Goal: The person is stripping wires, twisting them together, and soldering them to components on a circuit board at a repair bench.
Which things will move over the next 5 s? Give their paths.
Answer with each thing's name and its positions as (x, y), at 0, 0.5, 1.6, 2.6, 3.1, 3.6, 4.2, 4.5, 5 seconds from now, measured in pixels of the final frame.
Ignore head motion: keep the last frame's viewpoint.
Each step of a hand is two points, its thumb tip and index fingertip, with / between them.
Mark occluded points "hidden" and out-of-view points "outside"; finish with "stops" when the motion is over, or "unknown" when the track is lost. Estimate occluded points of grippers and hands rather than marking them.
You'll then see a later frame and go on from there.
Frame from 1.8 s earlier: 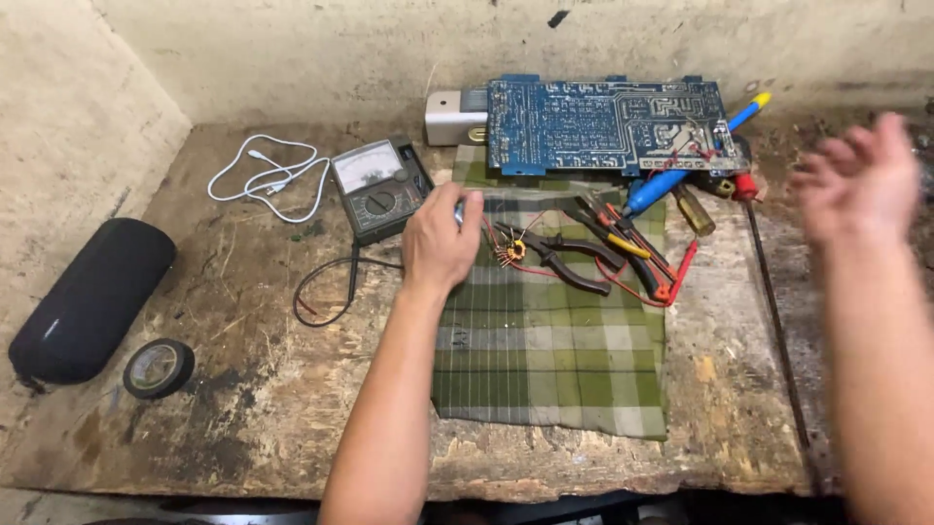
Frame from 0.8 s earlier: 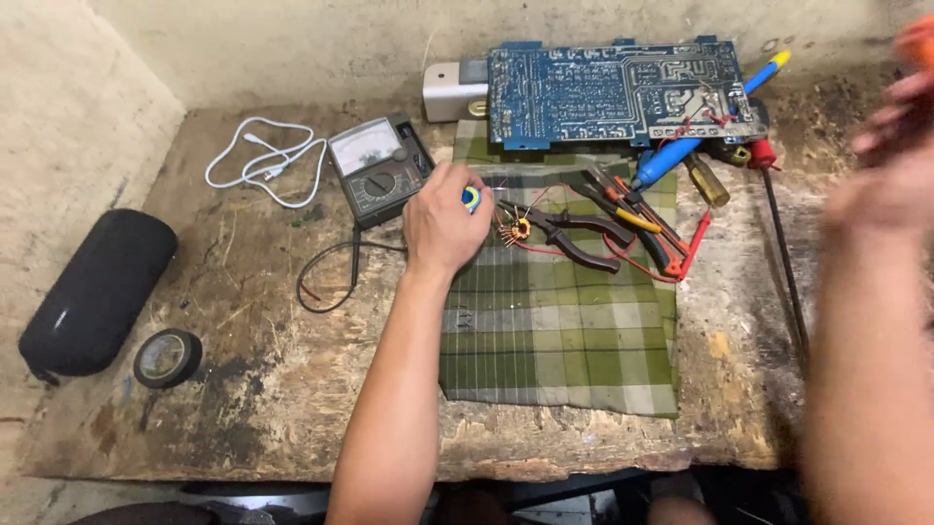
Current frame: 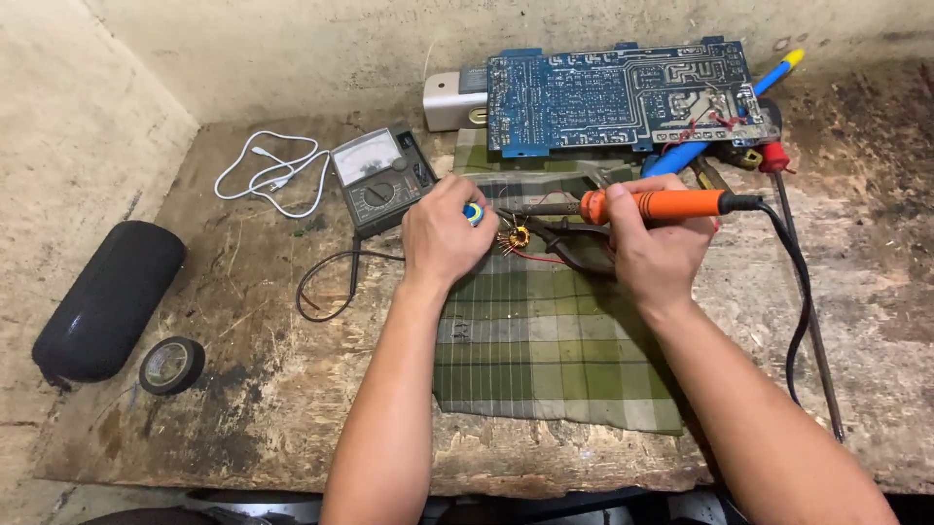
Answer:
orange soldering iron: (642, 206) (640, 207) (638, 208) (632, 210) (628, 211) stops
right hand: (613, 183)/(617, 187) (616, 186)/(618, 188) (616, 186)/(617, 189) (611, 190)/(614, 192) (603, 192)/(606, 191) stops

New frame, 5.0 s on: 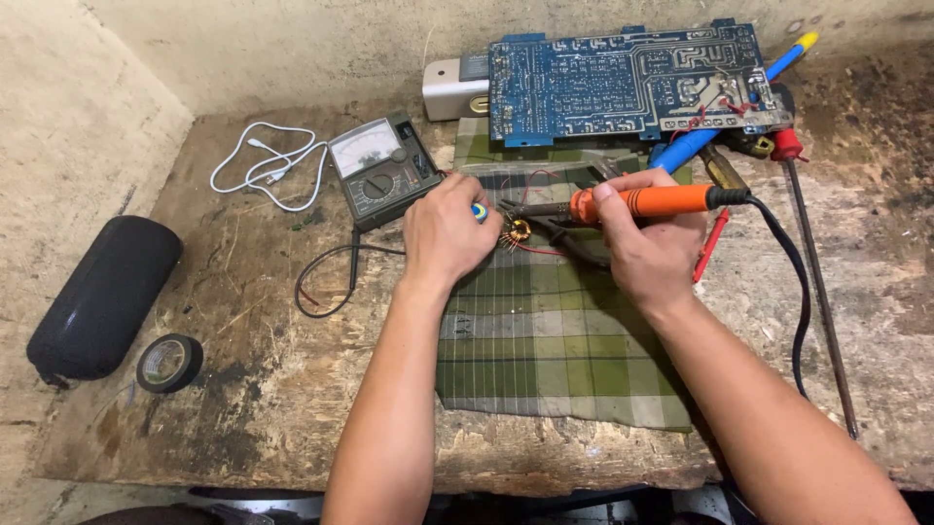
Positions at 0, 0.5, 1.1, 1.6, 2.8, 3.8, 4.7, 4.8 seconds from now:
orange soldering iron: (630, 203) (630, 204) (630, 205) (630, 205) (629, 205) (635, 203) outside outside
left hand: (490, 215)/(479, 216) (490, 216)/(479, 216) (492, 216)/(479, 216) (491, 216)/(479, 216) (493, 216)/(484, 217) (481, 205)/(471, 207) (465, 201)/(429, 201) (446, 182)/(415, 185)
right hand: (605, 184)/(609, 183) (605, 186)/(608, 182) (606, 186)/(608, 182) (604, 187)/(606, 181) (604, 187)/(605, 183) (607, 184)/(608, 183) outside outside

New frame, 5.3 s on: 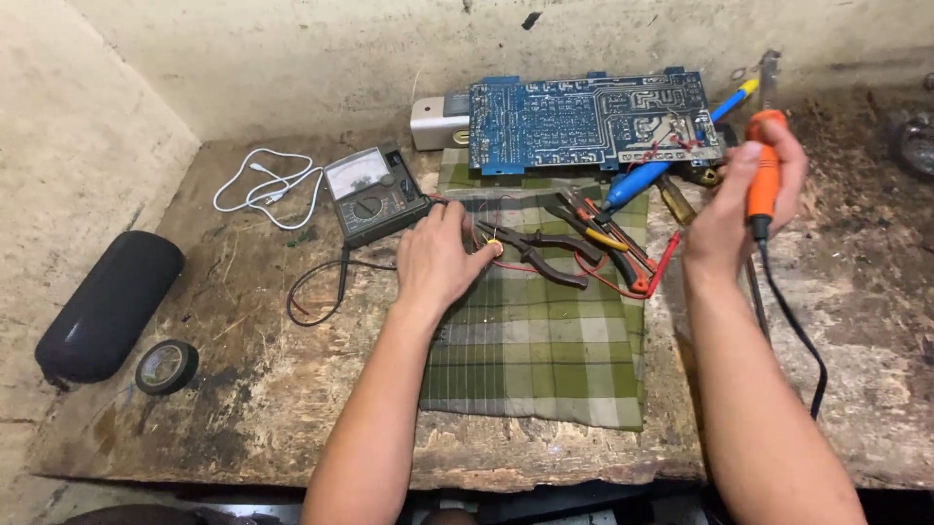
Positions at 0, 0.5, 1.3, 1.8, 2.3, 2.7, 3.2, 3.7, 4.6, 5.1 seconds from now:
orange soldering iron: (765, 153) (686, 160) (689, 172) (664, 220) (614, 233) stops
yellow toroidal coil with copper windings: (493, 248) (489, 247) (494, 226) (466, 201) stops
left hand: (498, 245)/(466, 230) (497, 254)/(474, 243) (497, 234)/(488, 225) (473, 206)/(450, 188) stops
right hand: (756, 147)/(767, 127) (668, 160)/(682, 135) (682, 163)/(690, 141) (664, 209)/(655, 194) (603, 220)/(597, 215) (591, 224)/(587, 208) stops

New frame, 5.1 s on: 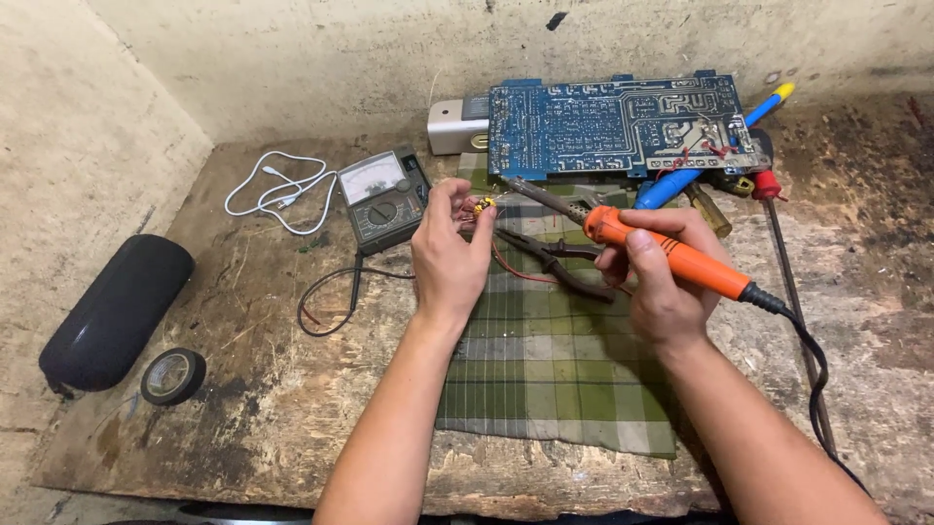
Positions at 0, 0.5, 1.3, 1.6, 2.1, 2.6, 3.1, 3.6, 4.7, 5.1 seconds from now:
orange soldering iron: (647, 244) (639, 248) (686, 221) (700, 239) (711, 250) (699, 252) (695, 253) (692, 247) (695, 221) (674, 230)
yellow toroidal coil with copper windings: (483, 206) (482, 205) (502, 207) (488, 202) (475, 194) (476, 193) (476, 193) (471, 189) (468, 195) (465, 198)
left hand: (488, 211)/(466, 189) (488, 211)/(465, 188) (501, 215)/(493, 190) (492, 217)/(491, 211) (477, 209)/(475, 200) (478, 206)/(477, 196) (471, 209)/(477, 197) (468, 208)/(472, 193) (470, 195)/(425, 160) (462, 195)/(419, 161)
right hand: (630, 228)/(622, 211) (623, 233)/(615, 217) (681, 214)/(683, 186) (725, 238)/(689, 209) (735, 237)/(699, 233) (721, 238)/(688, 233) (714, 241)/(682, 234) (710, 237)/(684, 230) (713, 216)/(686, 204) (685, 225)/(656, 204)

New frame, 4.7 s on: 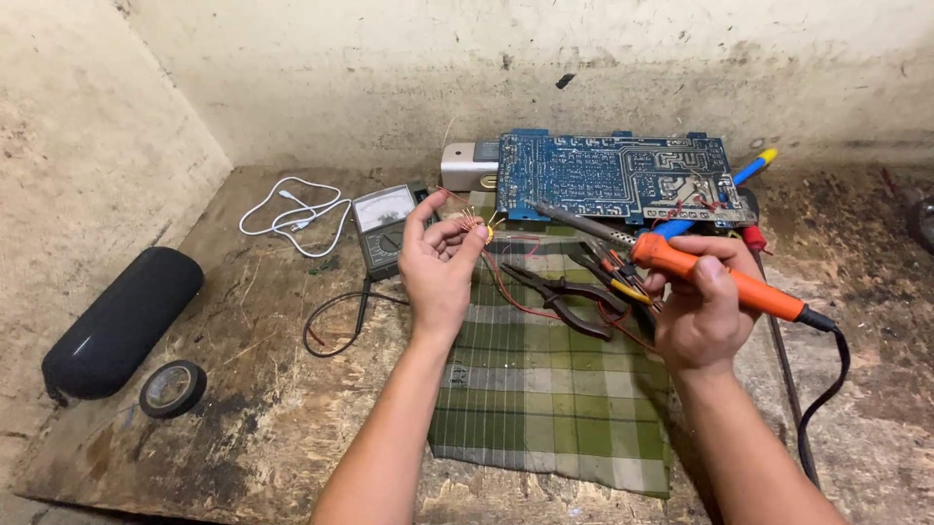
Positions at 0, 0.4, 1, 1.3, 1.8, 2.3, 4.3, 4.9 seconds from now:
orange soldering iron: (689, 267) (670, 274) (660, 276) (659, 279) (662, 278) (658, 278) hidden hidden
left hand: (483, 230)/(443, 196) (475, 230)/(437, 196) (474, 230)/(440, 197) (473, 228)/(440, 197) (473, 226)/(440, 198) (474, 228)/(444, 199) (494, 233)/(479, 219) (489, 235)/(475, 227)
right hand: (705, 263)/(681, 251) (680, 269)/(654, 249) (671, 272)/(647, 249) stops

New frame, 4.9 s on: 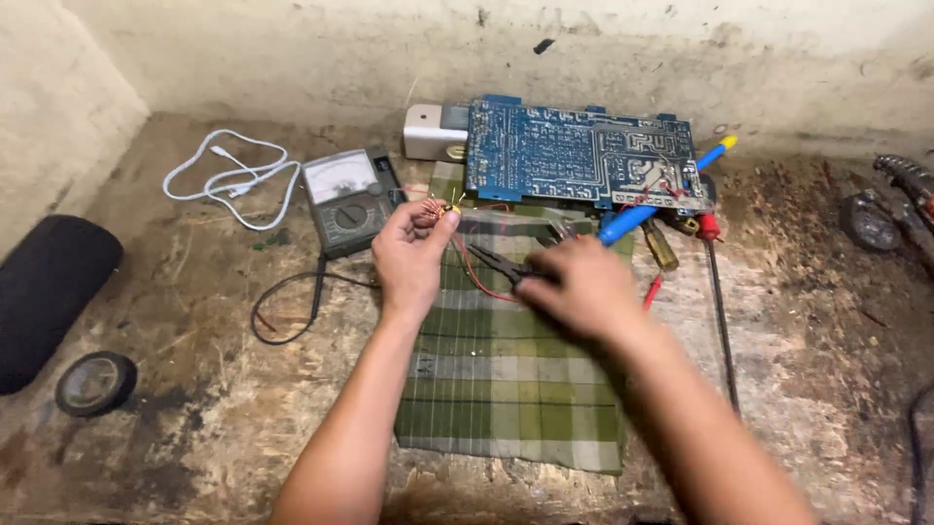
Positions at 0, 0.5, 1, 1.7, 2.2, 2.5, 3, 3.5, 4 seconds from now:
yellow toroidal coil with copper windings: (448, 211) (448, 210) (464, 219) (447, 213) (463, 211) (470, 213) (463, 210) (475, 221) (478, 220)
dark-handled long-nose pliers: (518, 273) (538, 244) (537, 248) (518, 286) stops
yellow-handled wire cutters: (562, 235) hidden hidden (553, 246) (561, 218) (562, 229) (534, 275) (516, 267) (516, 263)
left hand: (454, 217)/(439, 207) (449, 215)/(439, 203) (452, 213)/(452, 204) (438, 214)/(437, 203) (458, 223)/(453, 202) (457, 217)/(460, 203) (450, 209)/(455, 199) (470, 217)/(464, 204) (476, 219)/(467, 205)
right hand: (532, 279)/(541, 250) (538, 262)/(547, 228) (526, 263)/(543, 266) (564, 278)/(568, 260) (588, 227)/(583, 238) (594, 229)/(577, 244) (520, 268)/(536, 286) (518, 265)/(516, 282) (515, 265)/(512, 282)

